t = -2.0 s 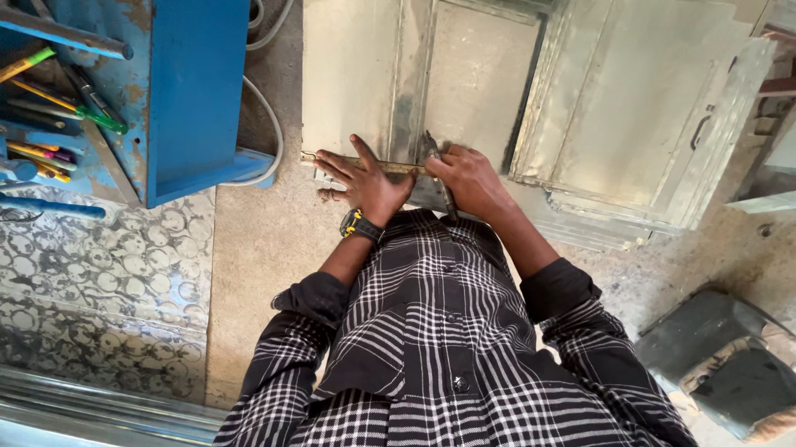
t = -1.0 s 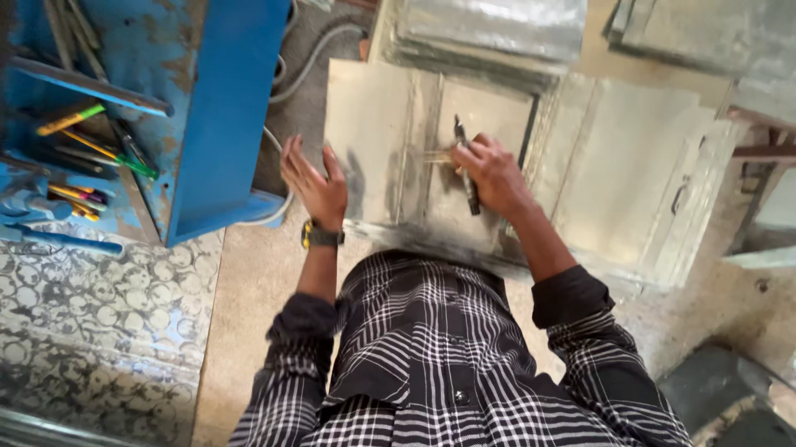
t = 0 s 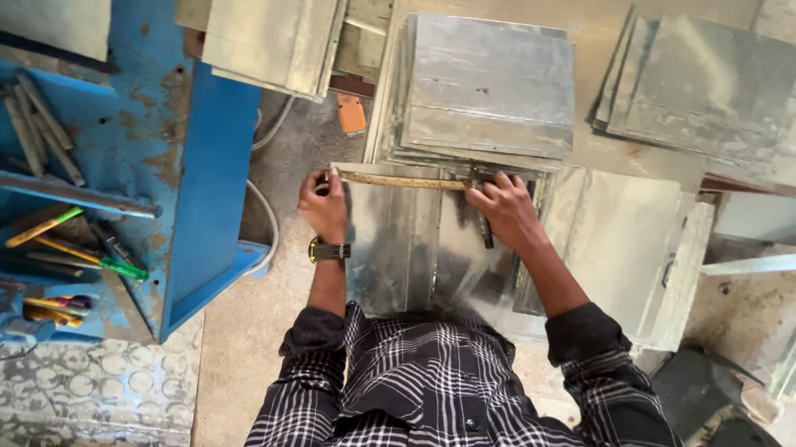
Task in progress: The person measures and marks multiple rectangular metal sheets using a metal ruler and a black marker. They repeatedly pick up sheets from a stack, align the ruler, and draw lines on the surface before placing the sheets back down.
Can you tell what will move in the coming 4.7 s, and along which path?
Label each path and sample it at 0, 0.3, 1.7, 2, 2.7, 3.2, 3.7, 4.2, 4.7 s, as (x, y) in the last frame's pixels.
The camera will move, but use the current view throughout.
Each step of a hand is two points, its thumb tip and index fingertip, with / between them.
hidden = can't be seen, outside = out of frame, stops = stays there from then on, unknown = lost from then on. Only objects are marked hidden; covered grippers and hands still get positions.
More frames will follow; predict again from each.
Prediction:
yellow steel measuring tape: (404, 181) (404, 177) (490, 230) (492, 219) (499, 211) (495, 218) (435, 173) (449, 256) (448, 265)
black marker: (481, 209) (479, 203) (548, 306) (536, 297) (537, 291) (534, 298) (559, 237) (596, 315) (595, 328)
rectangular creased metal sheet: (383, 238) (383, 238) (291, 203) (268, 19) (288, 10) (275, 6) (354, 216) (363, 281) (400, 274)
left hand: (333, 170)/(327, 173) (335, 169)/(326, 170) (217, 204)/(223, 208) outside outside outside (275, 217)/(279, 211) (274, 303)/(285, 299) (311, 287)/(316, 280)
right hand: (483, 202)/(471, 193) (480, 196)/(470, 188) (540, 296)/(537, 285) (532, 288)/(530, 273) (527, 279)/(528, 283) (525, 284)/(526, 288) (555, 241)/(547, 237) (593, 304)/(589, 308) (589, 318)/(589, 324)

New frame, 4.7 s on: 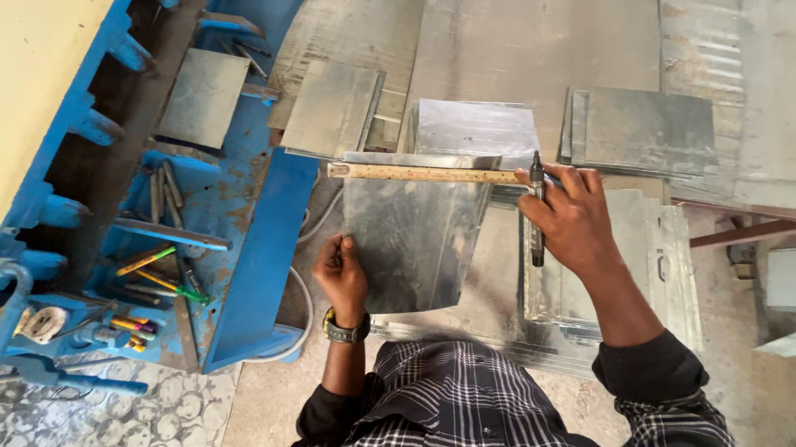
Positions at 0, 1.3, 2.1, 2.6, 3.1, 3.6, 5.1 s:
yellow steel measuring tape: (432, 174) (450, 255) (445, 253) (445, 254) (449, 250) (443, 254) (472, 243)
black marker: (537, 209) (560, 269) (540, 267) (537, 272) (537, 274) (537, 276) (589, 274)
rectangular creased metal sheet: (410, 233) (399, 157) (399, 156) (405, 149) (421, 148) (409, 155) (413, 165)
left hand: (347, 236)/(350, 237) (343, 174)/(345, 183) (334, 179)/(337, 189) (339, 171)/(344, 185) (353, 170)/(356, 181) (344, 177)/(346, 193) (345, 193)/(348, 200)
right hand: (532, 203)/(532, 205) (551, 264)/(553, 267) (535, 262)/(533, 261) (531, 265)/(528, 266) (531, 266)/(529, 267) (532, 270)/(530, 271) (584, 266)/(583, 270)

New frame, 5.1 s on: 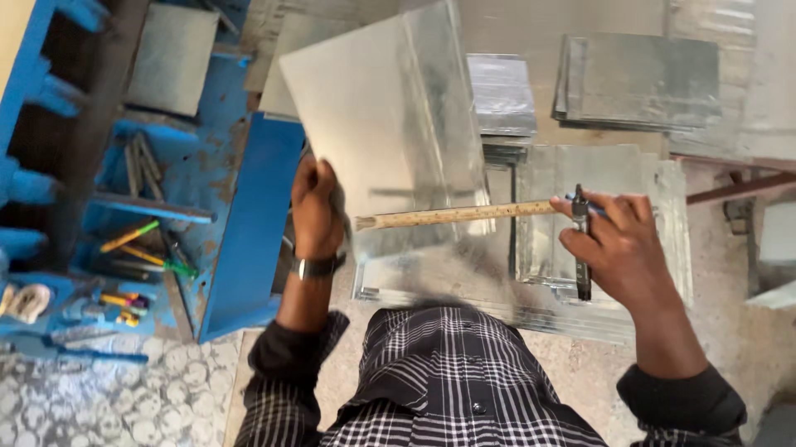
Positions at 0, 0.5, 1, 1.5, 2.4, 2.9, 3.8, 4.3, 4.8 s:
yellow steel measuring tape: (460, 214) (426, 258) (401, 249) (402, 244) (400, 249) (402, 248) (394, 245) (384, 147) (487, 144)
black marker: (582, 242) (500, 266) (465, 259) (466, 253) (461, 256) (464, 253) (463, 248) (454, 155) (546, 191)
rectangular creased metal sheet: (396, 130) (375, 195) (391, 186) (385, 185) (408, 218) stops
left hand: (324, 164)/(328, 172) (330, 195)/(334, 197) (325, 195)/(349, 190) (346, 211)/(338, 201) (347, 251)/(344, 249) (348, 252)/(345, 253) (326, 247)/(334, 247) (367, 184)/(375, 185) (365, 156)/(374, 174)
right hand: (577, 233)/(575, 238) (498, 265)/(483, 256) (465, 257)/(455, 250) (467, 251)/(456, 244) (462, 255)/(451, 248) (466, 249)/(455, 244) (465, 246)/(451, 240) (462, 167)/(443, 153) (531, 188)/(531, 190)

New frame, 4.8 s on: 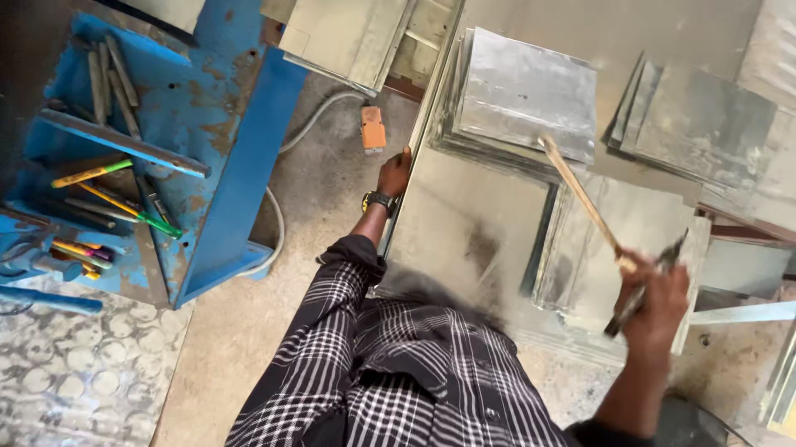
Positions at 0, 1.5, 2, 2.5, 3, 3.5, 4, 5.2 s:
yellow steel measuring tape: (585, 201) (536, 438) outside outside (519, 435) (550, 431) (597, 425) (647, 276)
black marker: (645, 284) outside outside outside outside outside outside (639, 366)
rectangular creased metal sheet: (397, 162) (397, 162) (397, 162) (496, 252) (489, 300) (433, 446) (430, 229) (390, 250)
left hand: (409, 145)/(410, 162) (489, 271)/(476, 269) (503, 260)/(491, 268) (475, 271)/(472, 231) (477, 302)/(471, 301) outside/(393, 446) (452, 275)/(455, 257) (407, 201)/(383, 205)
right hand: (625, 270)/(629, 278) outside outside outside outside outside (587, 432)/(594, 438) (626, 333)/(636, 351)

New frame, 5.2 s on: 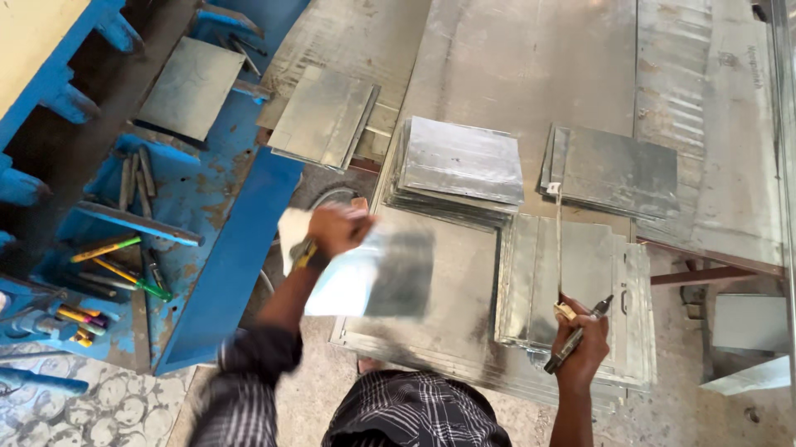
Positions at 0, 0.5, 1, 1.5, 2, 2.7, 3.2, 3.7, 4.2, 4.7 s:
yellow steel measuring tape: (560, 255) (551, 267) (437, 284) (394, 282) (387, 282) (392, 285) (389, 289) (389, 288) (501, 261) (557, 267)
black marker: (578, 335) (575, 338) (510, 327) (477, 303) (472, 301) (480, 307) (480, 310) (480, 310) (545, 337) (597, 333)
rectangular creased metal sheet: (363, 264) (382, 267) (373, 244) (361, 193) (360, 189) (371, 191) (373, 191) (373, 190) (321, 207) (331, 119)
left hand: (373, 221)/(357, 229) (430, 257)/(424, 238) (343, 243)/(345, 256) (309, 210)/(327, 212) (305, 206)/(321, 222) (308, 201)/(313, 227) (305, 204)/(314, 227) (303, 203)/(308, 229) (285, 202)/(290, 208) (310, 108)/(310, 101)
right hand: (562, 309)/(571, 321) (558, 318)/(567, 326) (509, 323)/(503, 319) (476, 300)/(471, 297) (468, 297)/(464, 295) (473, 302)/(473, 302) (473, 304)/(473, 306) (472, 303)/(472, 304) (534, 324)/(536, 324) (563, 326)/(564, 333)

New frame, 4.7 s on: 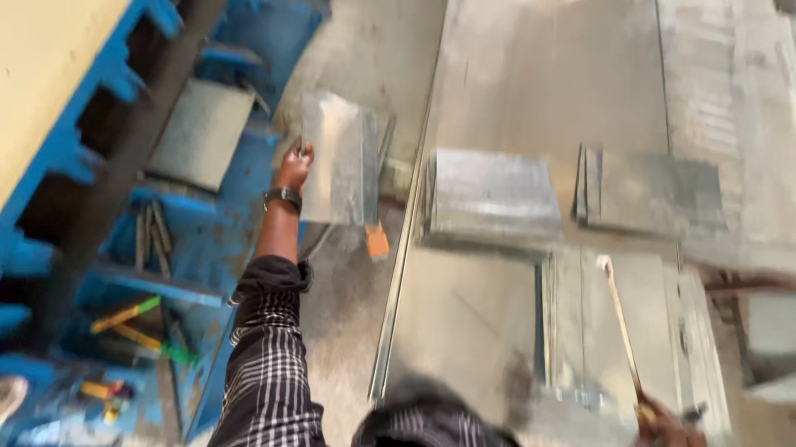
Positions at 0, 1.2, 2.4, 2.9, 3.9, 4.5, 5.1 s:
yellow steel measuring tape: (623, 333) (643, 371) (433, 338) (413, 311) (418, 319) stops
black marker: (685, 421) outside (503, 371) (476, 335) (484, 349) (484, 337) (494, 309)
rectangular creased metal sheet: (338, 161) (319, 196) stops
rectangular creased metal sheet: (495, 194) (486, 213) (400, 350) (398, 369) stops
left hand: (313, 150)/(311, 141) (453, 215)/(419, 190) (394, 413)/(373, 416) (433, 398)/(395, 374) (465, 358)/(449, 323) (479, 364)/(460, 322) (482, 365)/(461, 322)
right hand: (639, 407)/(644, 419) outside (506, 375)/(493, 363) (481, 335)/(469, 328) (487, 346)/(477, 337) (487, 338)/(478, 326) (471, 306)/(472, 303)

